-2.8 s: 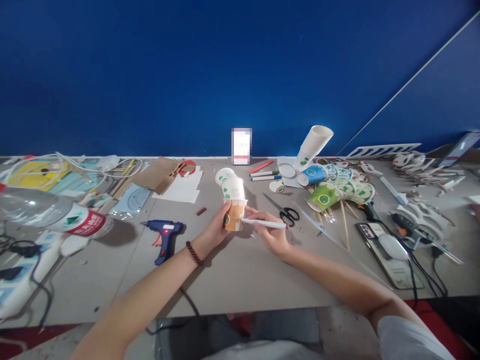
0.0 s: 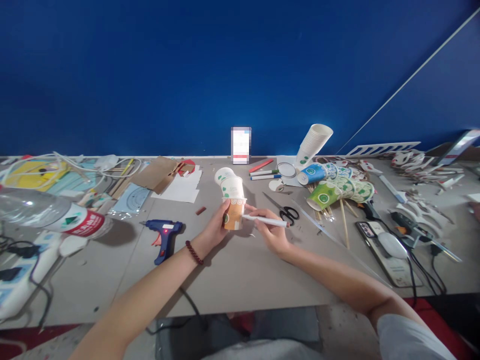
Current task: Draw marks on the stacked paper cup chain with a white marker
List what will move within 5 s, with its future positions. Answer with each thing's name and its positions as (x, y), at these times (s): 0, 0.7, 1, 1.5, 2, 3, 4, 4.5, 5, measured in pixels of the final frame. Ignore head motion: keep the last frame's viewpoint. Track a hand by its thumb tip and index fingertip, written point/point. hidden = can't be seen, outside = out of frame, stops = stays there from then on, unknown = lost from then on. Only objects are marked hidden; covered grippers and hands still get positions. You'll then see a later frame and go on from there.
white marker: (265, 220) (265, 220) (265, 220) (265, 220) (261, 226) stops
right hand: (255, 219)/(249, 218) (255, 218)/(250, 218) (255, 218)/(249, 216) (254, 218)/(249, 215) (252, 225)/(246, 225) stops

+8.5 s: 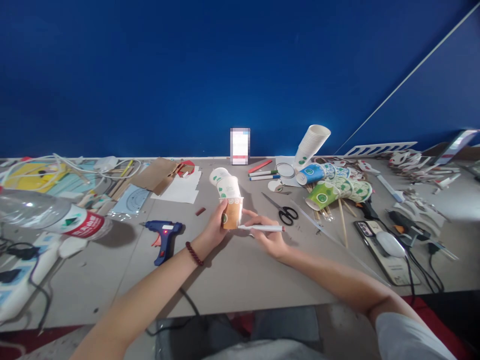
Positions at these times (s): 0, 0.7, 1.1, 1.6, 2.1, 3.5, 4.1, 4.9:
right hand: (251, 228)/(245, 229) (252, 225)/(247, 225) (250, 229)/(245, 231) (251, 228)/(245, 232) (251, 226)/(246, 229) (252, 226)/(247, 229) (254, 223)/(249, 223) (257, 224)/(255, 220)

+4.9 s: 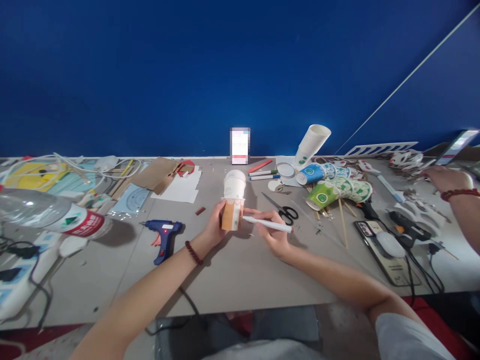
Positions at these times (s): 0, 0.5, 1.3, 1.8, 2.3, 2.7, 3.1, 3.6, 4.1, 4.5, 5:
white marker: (268, 224) (266, 217) (264, 217) (264, 217) (265, 217) (265, 217) (265, 217) (265, 217) (277, 196) (243, 164) (252, 142)
right hand: (257, 224)/(255, 220) (254, 217)/(253, 215) (252, 215)/(251, 213) (251, 216)/(252, 214) (251, 216)/(251, 215) (252, 216)/(252, 213) (253, 215)/(252, 214) (253, 215)/(252, 214) (267, 193)/(260, 186) (248, 171)/(235, 162) (247, 151)/(242, 144)

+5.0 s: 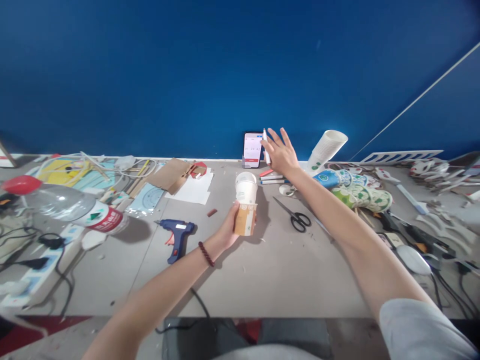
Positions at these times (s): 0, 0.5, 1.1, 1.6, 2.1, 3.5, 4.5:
white marker: (266, 146) (288, 208) (273, 212) (273, 211) (272, 212) stops
right hand: (261, 155)/(256, 147) (277, 204)/(271, 199) (261, 211)/(263, 213) (261, 211)/(263, 211) (262, 213)/(262, 213) stops

